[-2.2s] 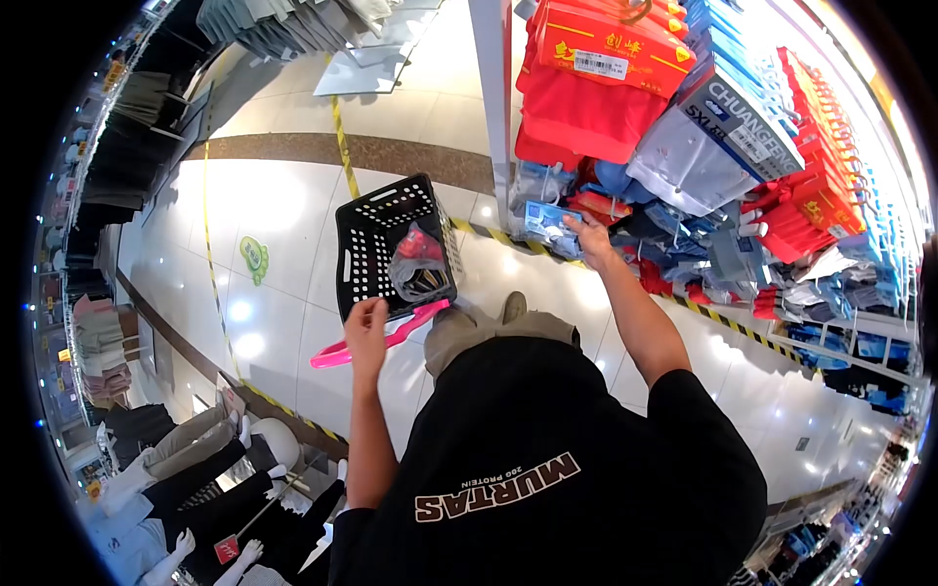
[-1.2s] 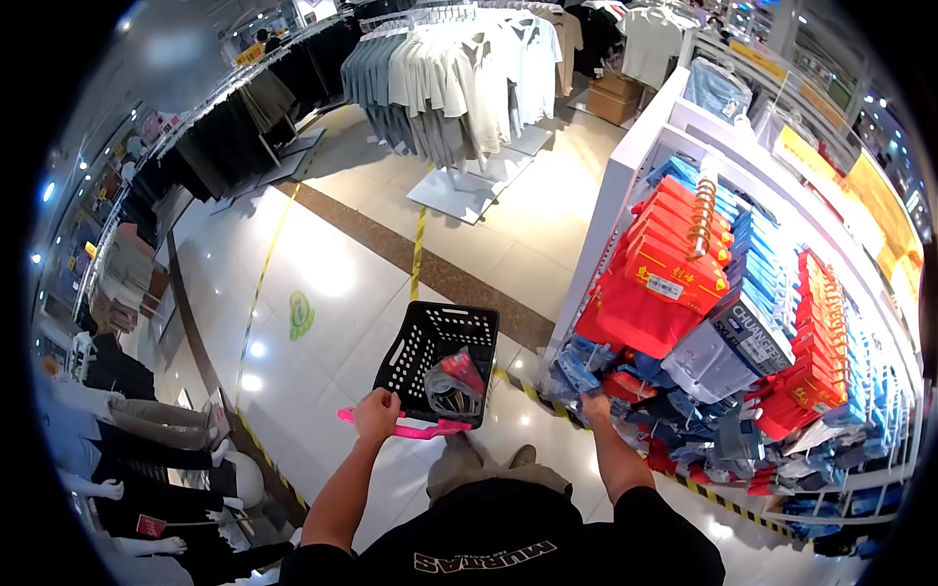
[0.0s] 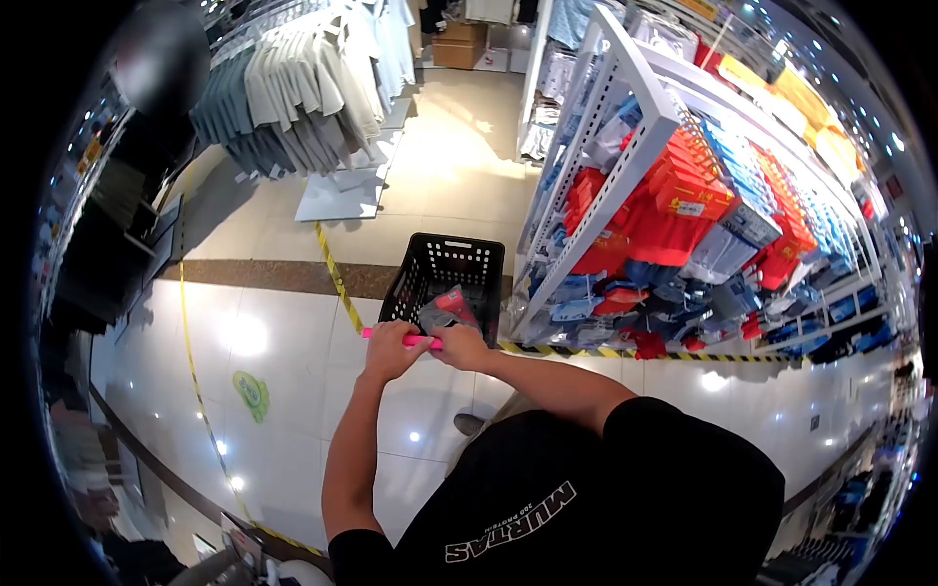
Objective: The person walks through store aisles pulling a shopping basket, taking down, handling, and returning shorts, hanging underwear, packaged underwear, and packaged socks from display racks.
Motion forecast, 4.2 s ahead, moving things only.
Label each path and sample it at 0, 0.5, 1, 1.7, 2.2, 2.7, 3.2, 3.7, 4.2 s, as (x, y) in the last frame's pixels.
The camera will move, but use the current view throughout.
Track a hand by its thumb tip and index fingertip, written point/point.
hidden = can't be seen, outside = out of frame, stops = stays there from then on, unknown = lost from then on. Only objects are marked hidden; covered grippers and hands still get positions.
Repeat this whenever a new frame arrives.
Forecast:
black shopping basket with pink handle: (446, 290) (452, 252) (461, 190) (472, 140) (475, 103) (505, 92) (553, 96) (590, 101) (620, 105)
left hand: (429, 340)/(415, 334) (405, 287)/(401, 283) (438, 231)/(434, 227) (449, 166)/(444, 160) (454, 121)/(451, 116) (475, 97)/(476, 95) (521, 91)/(518, 89) (565, 93)/(562, 91) (601, 103)/(600, 103)
right hand: (430, 351)/(436, 342) (430, 297)/(436, 289) (462, 237)/(470, 230) (471, 167)/(479, 165) (468, 129)/(477, 128) (479, 106)/(487, 107) (521, 98)/(526, 100) (561, 102)/(567, 102) (602, 108)/(606, 109)

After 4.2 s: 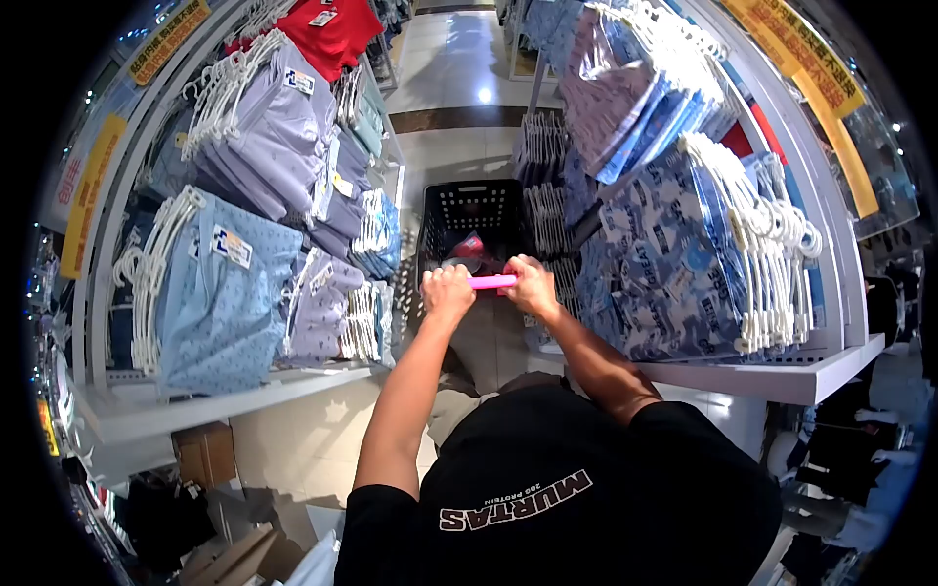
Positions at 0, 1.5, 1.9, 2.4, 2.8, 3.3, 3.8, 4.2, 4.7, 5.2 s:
black shopping basket with pink handle: (475, 237) (496, 63) (490, 45) (495, 50) (499, 62) (490, 77) (484, 91) (489, 70) (500, 59) (500, 59)
blue camouflage lettered underwear on hanger: (674, 271) (674, 271) (674, 271) (674, 271) (674, 271) (657, 253) (552, 332) (568, 351) (603, 255) (531, 164)
plain light gray underwear on hanger: hidden hidden hidden hidden hidden hidden (660, 149) (660, 149) (660, 139) (596, 128)
left hand: (466, 277)/(460, 277) (474, 118)/(466, 116) (468, 100)/(462, 97) (472, 93)/(465, 94) (485, 91)/(481, 89) (484, 86)/(477, 85) (484, 89)/(478, 86) (511, 100)/(515, 97) (502, 166)/(505, 169) (581, 114)/(604, 118)
right hand: (500, 282)/(511, 274) (500, 111)/(502, 104) (498, 92)/(503, 86) (495, 256)/(502, 267) (624, 238)/(626, 244) (730, 260)/(748, 262) (742, 355)/(712, 336) (736, 292)/(741, 297) (745, 263)/(759, 265) (643, 153)/(653, 140)

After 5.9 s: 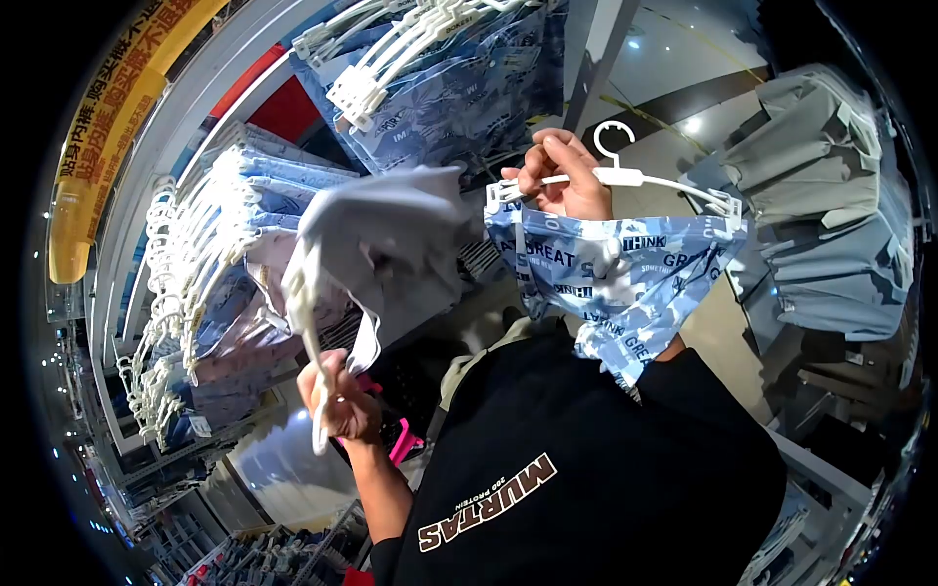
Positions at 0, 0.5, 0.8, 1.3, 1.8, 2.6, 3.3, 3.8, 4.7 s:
blue camouflage lettered underwear on hanger: (619, 275) (601, 282) (601, 285) (605, 289) (542, 335) (471, 296) (483, 303) (492, 278) (517, 98)
plain light gray underwear on hanger: (388, 249) (322, 474) (336, 465) (344, 444) (401, 281) (456, 296) (465, 303) (469, 279) (420, 93)
left hand: (343, 374)/(333, 360) (229, 421)/(249, 403) (242, 413)/(263, 399) (277, 366)/(295, 367) (353, 326)/(351, 333) (456, 330)/(438, 325) (465, 329)/(446, 324) (485, 329)/(450, 293) (466, 330)/(454, 316)
right hand: (550, 141)/(536, 136) (546, 159)/(529, 156) (544, 160)/(529, 159) (525, 171)/(516, 163) (469, 205)/(467, 189) (474, 282)/(463, 271) (458, 292)/(465, 279) (482, 228)/(495, 232) outside

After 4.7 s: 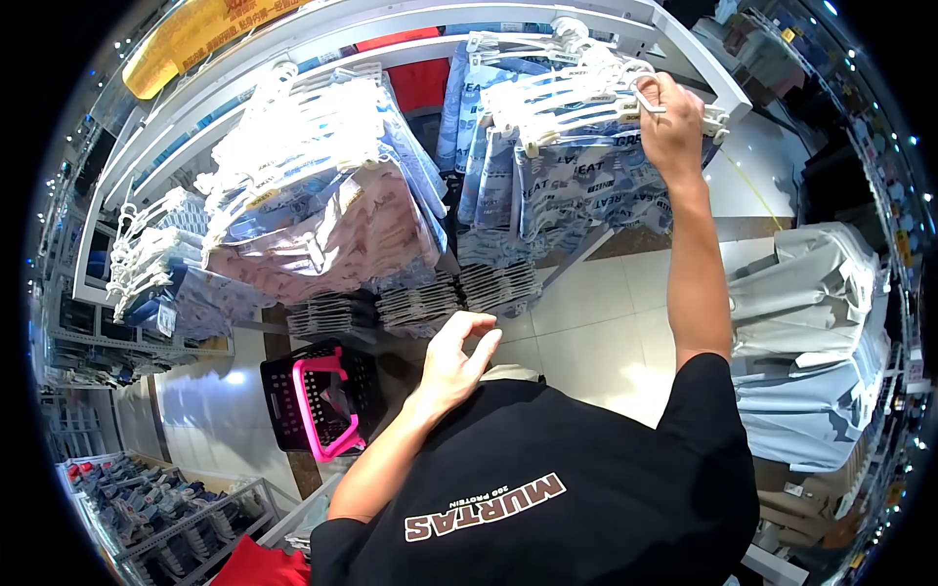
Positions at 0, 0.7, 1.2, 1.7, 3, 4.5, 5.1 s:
blue camouflage lettered underwear on hanger: (608, 176) (564, 184) stops
pale pink patterned underwear on hanger: (330, 234) (330, 234) (330, 234) (384, 262) (546, 296) (505, 305) (464, 312)
light blue underwear with orange print on hanger: (290, 198) (290, 198) (290, 198) (358, 232) (413, 291) (342, 403) (339, 420)
left hand: (497, 337)/(490, 322) (246, 268)/(223, 258) (246, 215)/(235, 202) (282, 270)/(282, 265) (370, 320)/(377, 322) (261, 311)/(273, 318) (268, 290)/(304, 296)
right hand: (638, 82)/(643, 90) (556, 206)/(562, 190) (474, 260)/(477, 252) (479, 297)/(480, 284) (587, 265)/(590, 301) (544, 292)/(555, 322) (472, 315)/(466, 332)

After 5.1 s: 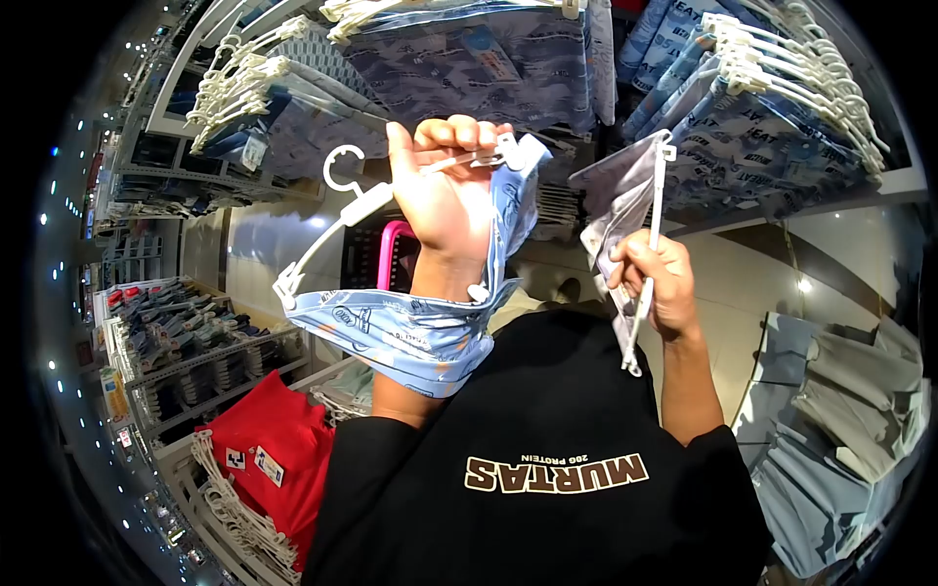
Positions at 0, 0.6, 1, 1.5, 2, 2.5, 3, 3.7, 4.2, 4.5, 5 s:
black shopping basket with pink handle: (381, 258) (381, 258) (381, 258) (381, 258) (381, 258) (381, 258) (381, 258) (381, 258) (381, 258) (361, 259) (311, 273)
pale pink patterned underwear on hanger: (620, 234) (599, 272) (603, 277) (661, 240) (660, 229) (675, 228) (628, 242) (572, 253) (502, 89) (457, 86) (477, 95)
light blue underwear with orange print on hanger: (432, 308) (463, 289) (454, 299) (469, 292) (475, 268) (555, 251) (596, 205) (563, 221) (447, 49) (405, 54) (389, 54)
left hand: (391, 129)/(440, 145) (381, 127)/(412, 146) (380, 137)/(420, 163) (581, 209)/(576, 163) (601, 196)/(602, 200) (536, 179)/(518, 191) (625, 246)/(607, 238) (563, 251)/(565, 240) (352, 223)/(354, 219) (388, 253)/(369, 250) (352, 251)/(342, 251)
right hand: (630, 243)/(614, 258) (574, 228)/(570, 241) (584, 238)/(581, 222) (755, 288)/(715, 316) (769, 245)/(736, 270) (753, 201)/(722, 198) (686, 186)/(661, 183) (610, 193)/(597, 200) outside/(487, 2) outside/(440, 14) (447, 23)/(439, 30)

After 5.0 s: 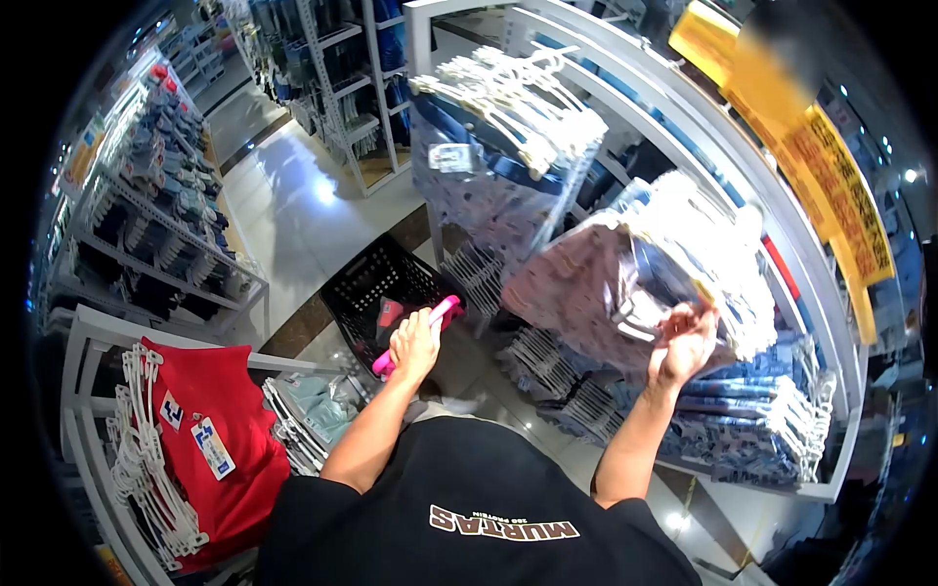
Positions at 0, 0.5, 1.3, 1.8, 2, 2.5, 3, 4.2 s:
black shopping basket with pink handle: (387, 303) (332, 242) (341, 177) (347, 162) (335, 143) stops
light blue underwear with navy waistband on hanger: (481, 190) (481, 190) (481, 190) (446, 183) (448, 184) (397, 233) (365, 248) (439, 271)
white printed underwear with teal waistband on hanger: hidden (481, 132) (481, 132) (469, 126) (469, 125) (411, 166) (382, 183) (331, 180)
left hand: (439, 322)/(428, 312) (370, 247)/(358, 245) (337, 205)/(329, 198) (341, 194)/(336, 187) (352, 158)/(351, 150) (382, 137)/(404, 145) (361, 165)/(393, 184) (389, 93)/(397, 105)
right hand: (711, 311)/(699, 301) (568, 277)/(564, 283) (498, 121)/(523, 104) (499, 147)/(510, 123) (501, 146)/(505, 122) (424, 181)/(424, 159) (415, 176)/(414, 152) (554, 185)/(514, 136)

